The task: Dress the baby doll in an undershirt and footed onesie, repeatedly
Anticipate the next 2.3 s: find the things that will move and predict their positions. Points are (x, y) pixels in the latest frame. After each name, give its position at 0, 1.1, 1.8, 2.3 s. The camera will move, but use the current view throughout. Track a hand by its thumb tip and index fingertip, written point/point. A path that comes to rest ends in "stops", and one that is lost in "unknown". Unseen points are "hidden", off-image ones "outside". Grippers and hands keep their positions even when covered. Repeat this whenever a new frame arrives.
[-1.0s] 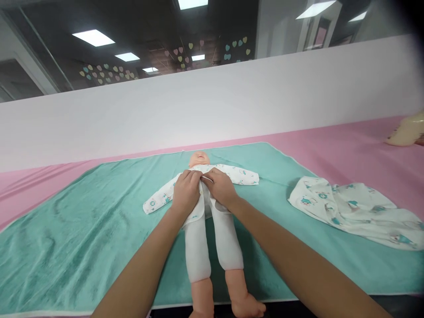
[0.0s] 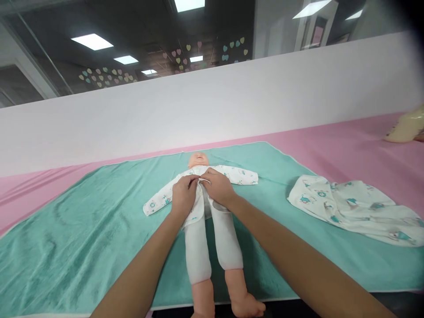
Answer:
white printed baby undershirt: (221, 171) (225, 173) (228, 182) (231, 182)
left hand: (196, 180)/(200, 177) (193, 186)/(201, 182) (167, 189)/(174, 181) (168, 198)/(178, 187)
right hand: (203, 180)/(198, 181) (215, 172)/(217, 178) (285, 174)/(282, 166) (345, 188)/(347, 193)

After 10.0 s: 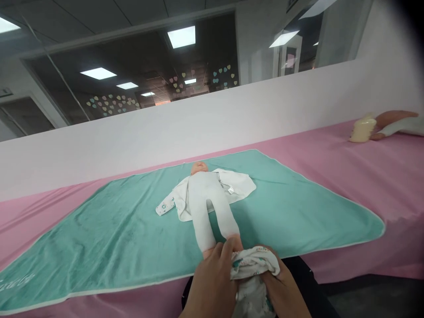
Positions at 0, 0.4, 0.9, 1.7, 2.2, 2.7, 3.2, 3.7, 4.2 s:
white baby pants with teal prints: (254, 281) (243, 258) (239, 239) (220, 219) (227, 218) (229, 217) (229, 226) (230, 227) (231, 229)
left hand: (226, 279)/(238, 247) (234, 240)/(236, 228) (232, 249)/(232, 223) (201, 197)/(207, 195) (207, 198)/(211, 193) (221, 197)/(221, 194) (217, 202)/(217, 204) (223, 206)/(222, 202) (220, 219)/(220, 212)
right hand: (255, 255)/(246, 246) (246, 237)/(237, 229) unknown

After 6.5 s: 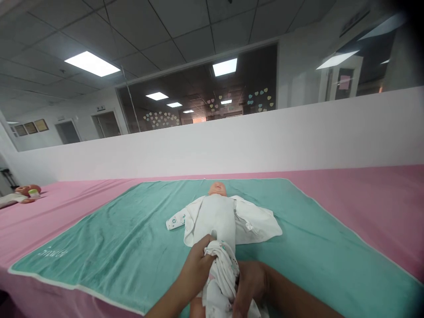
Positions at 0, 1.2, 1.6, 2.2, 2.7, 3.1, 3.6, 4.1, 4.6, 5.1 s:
white baby pants with teal prints: (222, 278) (218, 293) outside (189, 306) (195, 288) (198, 282) (214, 274) (221, 268) (216, 259) (215, 260)
left hand: (216, 253)/(217, 255) (195, 262)/(199, 264) outside/(182, 314) unknown

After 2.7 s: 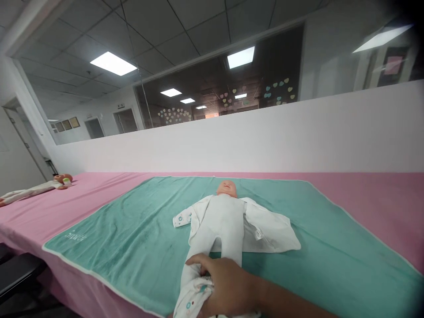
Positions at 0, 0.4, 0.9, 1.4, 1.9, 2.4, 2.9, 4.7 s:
white baby pants with teal prints: (194, 299) (198, 291) (216, 288) (225, 280) (220, 267) (219, 267) (224, 257) (223, 259)
baby doll with white cloth body: (219, 236) (219, 236) (221, 232) (224, 226) (224, 226) (224, 226) (225, 218) (226, 216)
right hand: outside/(188, 263) (205, 302)/(189, 259) (228, 261)/(208, 250) (236, 236)/(234, 236) (241, 235)/(247, 232) (238, 221)/(233, 206) (233, 208)/(229, 204) (239, 226)/(236, 219)

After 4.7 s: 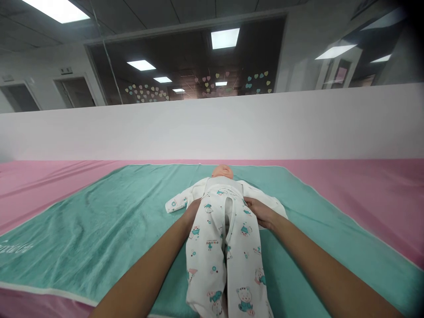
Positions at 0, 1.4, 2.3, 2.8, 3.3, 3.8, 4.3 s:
white baby pants with teal prints: (225, 243) (227, 241) (226, 239) (229, 240) (229, 235) (227, 233) (226, 233)
right hand: (238, 209)/(234, 203) (244, 188)/(241, 192) (235, 187)/(238, 192) (248, 206)/(245, 204) (244, 204)/(245, 204) (239, 203)/(241, 202) (241, 200)/(244, 202)

